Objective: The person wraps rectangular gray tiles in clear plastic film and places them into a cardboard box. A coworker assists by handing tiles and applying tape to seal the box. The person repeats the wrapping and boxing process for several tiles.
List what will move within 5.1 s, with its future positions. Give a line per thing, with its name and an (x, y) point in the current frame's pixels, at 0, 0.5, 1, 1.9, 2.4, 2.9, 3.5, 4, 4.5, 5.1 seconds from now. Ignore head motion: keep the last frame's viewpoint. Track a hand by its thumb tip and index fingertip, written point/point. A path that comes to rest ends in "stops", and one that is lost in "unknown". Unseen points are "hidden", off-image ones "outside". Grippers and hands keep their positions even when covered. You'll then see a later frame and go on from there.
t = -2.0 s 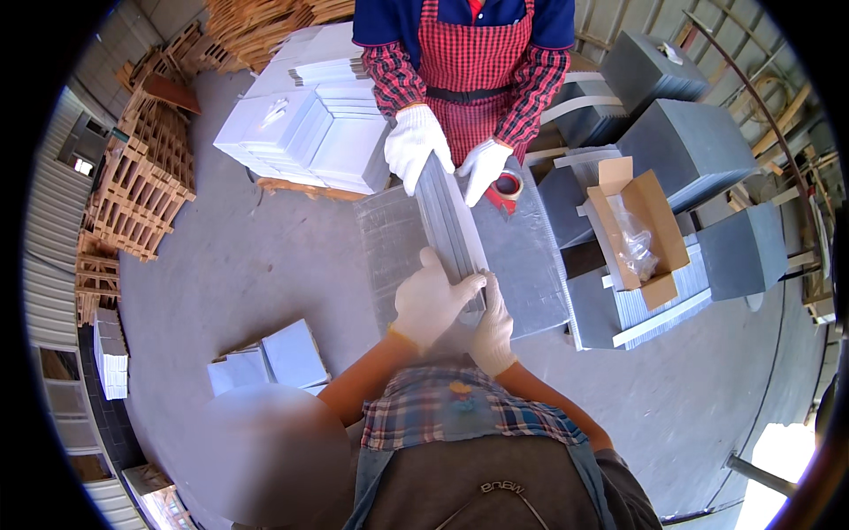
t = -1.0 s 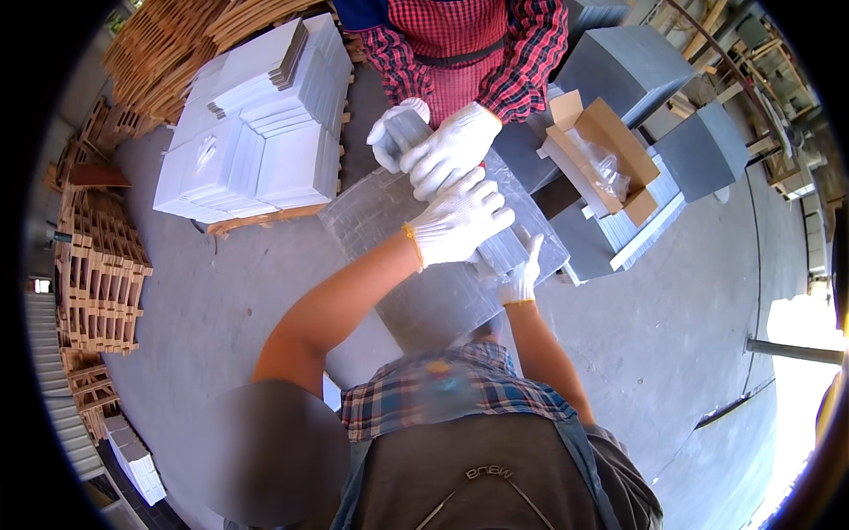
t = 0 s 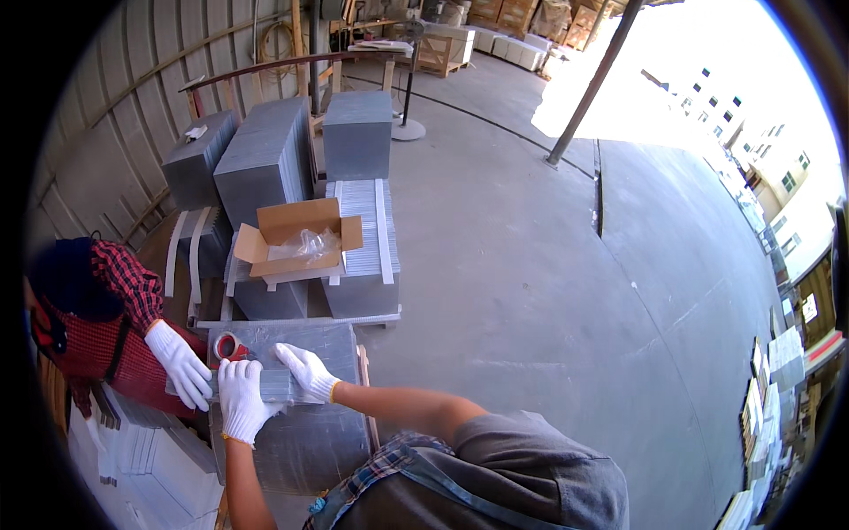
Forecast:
stack of gray tiles: (252, 387) (242, 386) (242, 386) (234, 396) (236, 396) (238, 390) (239, 379) (245, 372) (243, 377) (246, 392)
left hand: (278, 400)/(258, 370) (275, 399)/(257, 369) (268, 386)/(258, 363) (269, 385)/(259, 356) (268, 385)/(257, 354) (255, 393)/(225, 360) (168, 356)/(191, 347) (185, 345)/(208, 345) (171, 364)/(196, 354) (173, 391)/(187, 377)
right hand: (277, 355)/(274, 352) (282, 398)/(272, 365) (279, 397)/(274, 365) (281, 397)/(269, 356) (281, 395)/(267, 356) (282, 390)/(269, 350) (296, 386)/(284, 343) (291, 386)/(284, 343) (285, 390)/(286, 352) (287, 399)/(282, 362)

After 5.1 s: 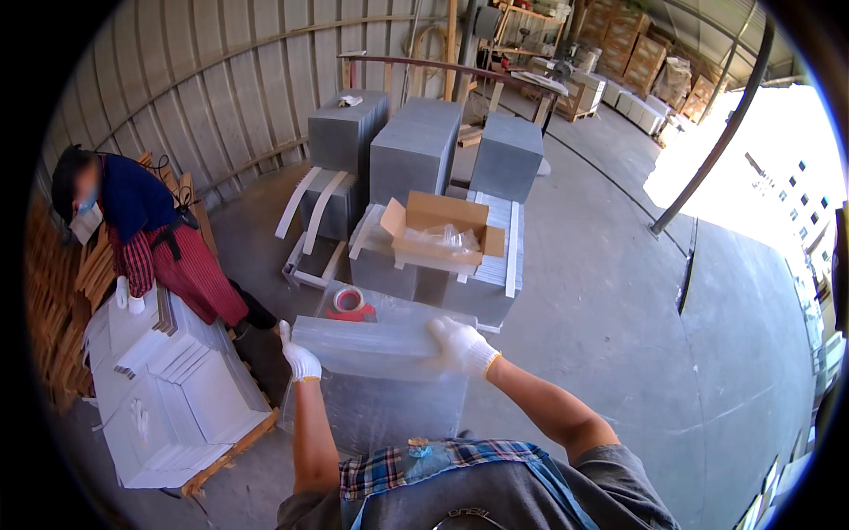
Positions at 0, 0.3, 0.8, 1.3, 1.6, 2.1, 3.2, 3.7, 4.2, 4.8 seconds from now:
left hand: (278, 320)/(296, 313) (280, 312)/(300, 308) (364, 295)/(352, 302) (428, 307)/(412, 321) (426, 306)/(410, 321) (423, 305)/(406, 318) (423, 314)/(409, 320) (431, 314)/(414, 317) stops
right hand: (426, 362)/(431, 328) (421, 355)/(428, 317) (425, 357)/(430, 315) (428, 352)/(431, 316) (428, 354)/(429, 313) (425, 355)/(429, 317) (426, 354)/(441, 292) (436, 353)/(443, 319) stops

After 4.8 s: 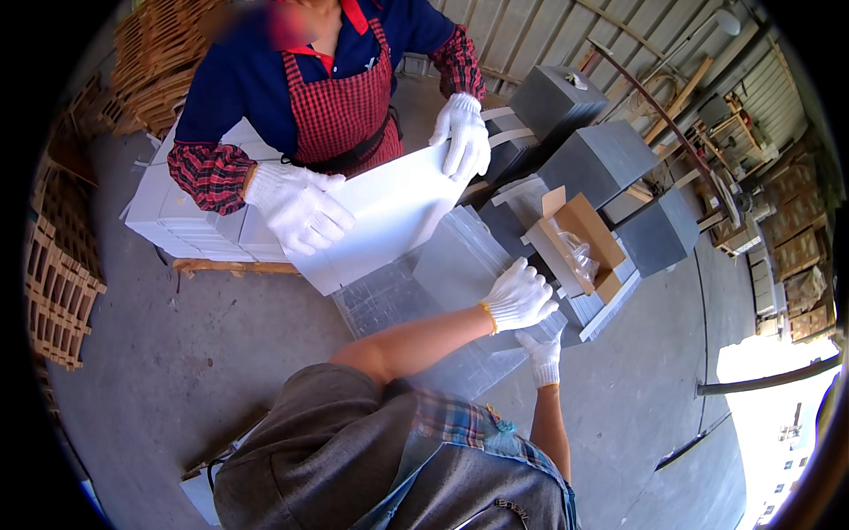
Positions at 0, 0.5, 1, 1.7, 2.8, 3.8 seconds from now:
stack of gray tiles: (483, 276) (482, 274) (482, 274) (482, 273) (483, 276) (495, 289)

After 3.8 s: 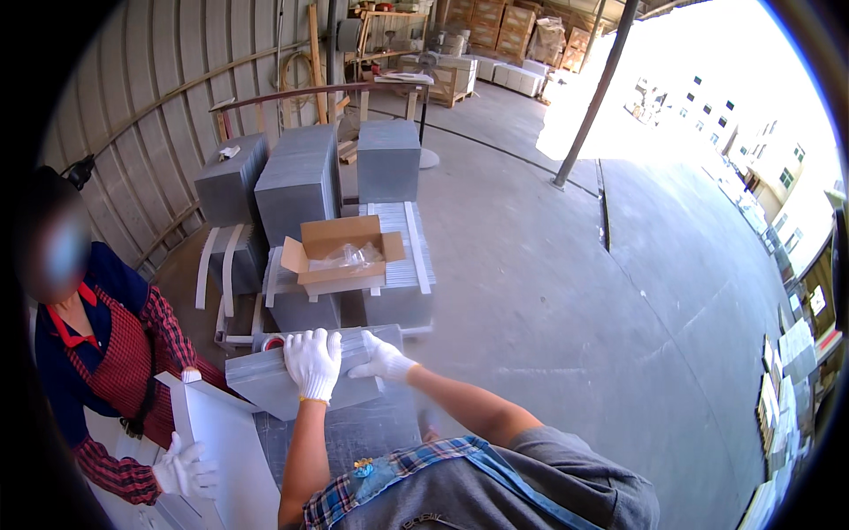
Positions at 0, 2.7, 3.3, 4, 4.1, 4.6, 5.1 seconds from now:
stack of gray tiles: (312, 372) (346, 375) (329, 407) (331, 403) hidden hidden hidden
white cardboard box: (225, 457) (225, 457) (255, 311) (267, 309) (269, 310) (274, 317) (284, 318)
left hand: (335, 333)/(324, 342) (313, 382)/(293, 363) (193, 277)/(150, 236) (195, 272)/(180, 255) (198, 269)/(182, 249) (212, 292)/(196, 275) (238, 301)/(220, 295)
right hand: (351, 375)/(353, 335) (367, 371)/(361, 343) (367, 331)/(364, 316) (371, 344)/(368, 329) (373, 339)/(370, 324) (368, 346)/(364, 332) (383, 368)/(374, 354)

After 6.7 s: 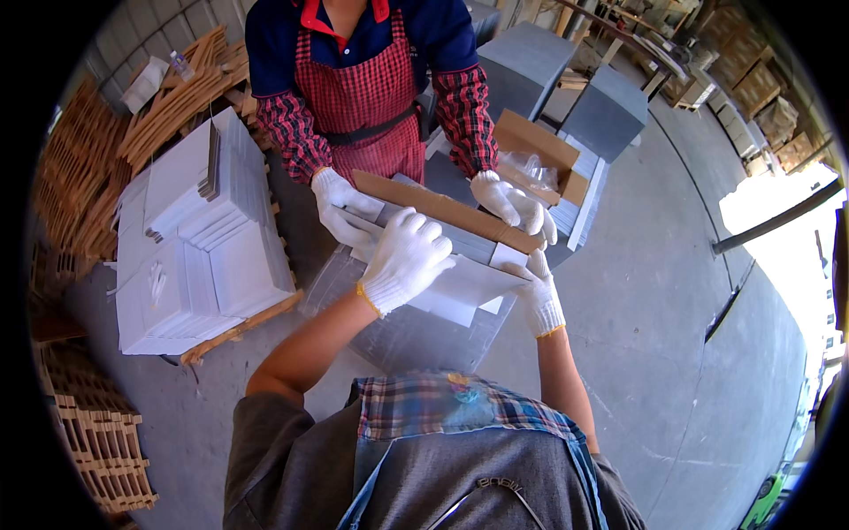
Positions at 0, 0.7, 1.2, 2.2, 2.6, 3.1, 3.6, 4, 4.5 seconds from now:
white cardboard box: (448, 258) (441, 261) (443, 261) (428, 257) (433, 256) stops
left hand: (450, 261)/(439, 250) (464, 249)/(445, 233) (464, 237)/(448, 215) (370, 200)/(372, 198) (372, 199)/(373, 197) (371, 199)/(372, 193) (370, 198)/(370, 198) (371, 196)/(372, 189) (363, 191)/(369, 186)
right hand: (506, 271)/(512, 246) (540, 271)/(525, 254) (522, 257)/(522, 246) (528, 252)/(522, 244) (538, 263)/(535, 247) (499, 302)/(497, 296) (490, 352)/(484, 346) (488, 352)/(484, 346) (517, 299)/(534, 282)

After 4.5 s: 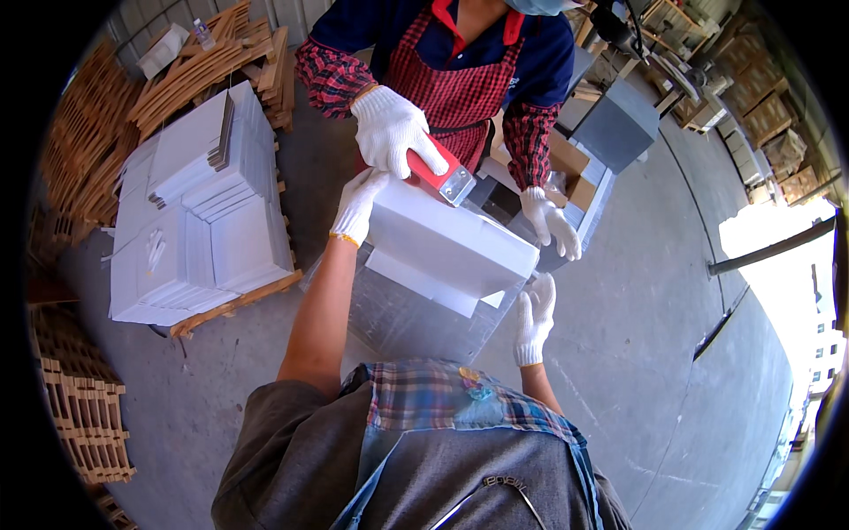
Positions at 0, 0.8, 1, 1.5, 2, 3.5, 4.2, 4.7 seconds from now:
white cardboard box: (448, 246) (449, 242) (447, 243) (446, 245) (432, 243) (428, 273) (413, 262) (425, 238)
left hand: (384, 172)/(389, 169) (377, 177)/(381, 171) (370, 185)/(371, 174) (510, 266)/(511, 228) (509, 256)/(506, 239) (470, 281)/(447, 281) (390, 324)/(406, 315) (387, 285)/(416, 278)
right hand: (523, 293)/(540, 278) (497, 274)/(526, 255) (493, 276)/(521, 252) (493, 276)/(523, 255) (511, 255)/(537, 230) (478, 271)/(452, 280) (485, 267)/(485, 250) (473, 290)/(485, 259)

